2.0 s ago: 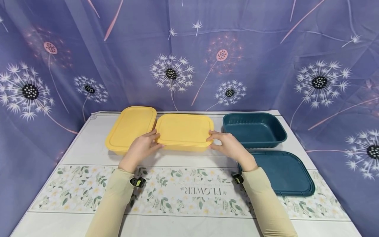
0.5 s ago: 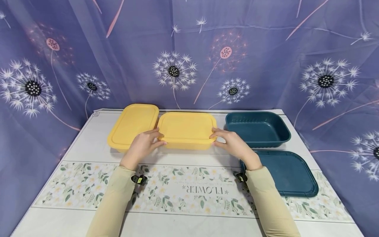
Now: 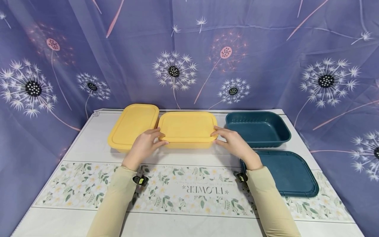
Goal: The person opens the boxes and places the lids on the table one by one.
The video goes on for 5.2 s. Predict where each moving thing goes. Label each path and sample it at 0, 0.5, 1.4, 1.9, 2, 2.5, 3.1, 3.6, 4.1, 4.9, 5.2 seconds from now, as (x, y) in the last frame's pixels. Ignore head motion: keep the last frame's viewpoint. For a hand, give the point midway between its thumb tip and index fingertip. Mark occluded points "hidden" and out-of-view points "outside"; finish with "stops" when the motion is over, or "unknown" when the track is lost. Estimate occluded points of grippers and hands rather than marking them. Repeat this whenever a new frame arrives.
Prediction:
yellow plastic lid: (188, 126) (188, 125) (189, 124) (189, 124) (189, 124) (190, 130) (191, 130) (191, 129) (193, 131) stops
yellow plastic box: (188, 132) (188, 131) (189, 130) (189, 130) (189, 130) (190, 135) (191, 136) (191, 136) (193, 138) stops
left hand: (168, 140) (170, 140) (169, 131) (167, 131) (167, 131) (168, 139) (171, 141) (170, 140) (171, 142) (168, 138) (169, 135)
right hand: (214, 140) (216, 138) (218, 130) (216, 131) (216, 132) (219, 139) (216, 142) (218, 141) (221, 144) (224, 138) (224, 136)

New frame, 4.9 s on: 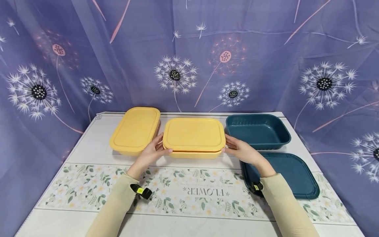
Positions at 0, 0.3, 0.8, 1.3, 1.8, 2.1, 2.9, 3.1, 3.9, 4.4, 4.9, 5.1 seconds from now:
yellow plastic lid: (194, 134) (194, 131) (195, 128) (192, 125) (192, 127) (192, 128) (192, 131) (192, 130) (192, 132) (192, 134) stops
yellow plastic box: (194, 140) (194, 138) (195, 135) (192, 132) stops
left hand: (169, 140) (170, 137) (170, 133) (168, 130) (168, 132) (168, 133) (168, 136) (166, 137) (167, 138) (166, 141) stops
right hand: (224, 140) (224, 138) (223, 134) (220, 131) (221, 134) (221, 135) (222, 138) stops

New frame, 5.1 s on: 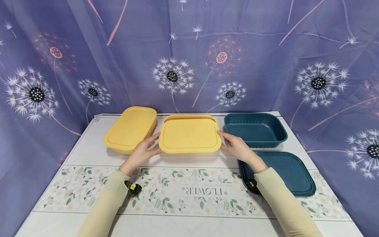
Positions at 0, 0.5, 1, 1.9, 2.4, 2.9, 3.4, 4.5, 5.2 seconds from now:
left hand: (163, 142) (164, 144) (164, 143) (163, 144) (162, 142) (161, 139) (162, 136) (160, 133) (157, 133)
right hand: (220, 139) (220, 142) (219, 140) (220, 143) (221, 142) (223, 138) (227, 133) (229, 130) (229, 130)

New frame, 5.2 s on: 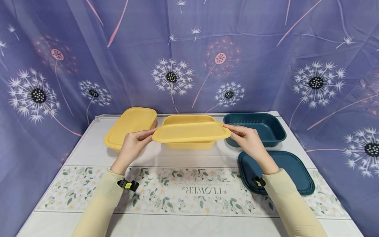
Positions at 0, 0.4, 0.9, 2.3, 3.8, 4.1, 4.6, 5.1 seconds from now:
yellow plastic lid: (191, 132) (191, 132) (190, 130) (191, 133) (192, 143) (192, 144) (193, 145) (192, 152)
left hand: (157, 132) (157, 133) (157, 134) (158, 132) (160, 135) (160, 137) (161, 139) (161, 144)
right hand: (227, 129) (227, 130) (227, 130) (227, 129) (226, 133) (226, 134) (227, 135) (226, 141)

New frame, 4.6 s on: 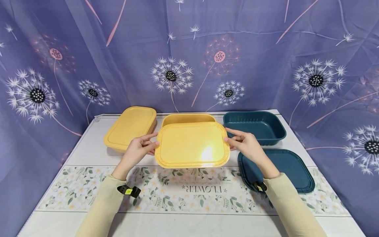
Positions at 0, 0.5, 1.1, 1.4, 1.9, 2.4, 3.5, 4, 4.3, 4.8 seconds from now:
yellow plastic lid: (192, 144) (192, 151) (193, 160) (193, 163) (194, 165) (195, 166) (197, 163) stops
left hand: (161, 138) (161, 143) (163, 151) (164, 154) (165, 158) (166, 159) (169, 158) stops
right hand: (227, 134) (226, 140) (226, 150) (226, 153) (227, 156) stops

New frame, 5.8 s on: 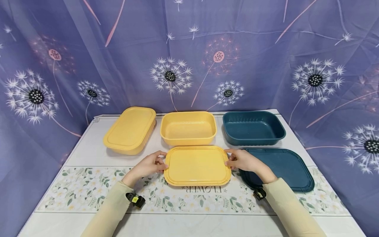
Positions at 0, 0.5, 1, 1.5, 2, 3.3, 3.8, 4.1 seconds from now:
left hand: (170, 160) (171, 162) (171, 159) (166, 155) (158, 150) (118, 138) (108, 136) (106, 137)
right hand: (226, 157) (226, 158) (226, 157) (225, 153) (216, 150) (176, 149) (167, 144) (162, 141)

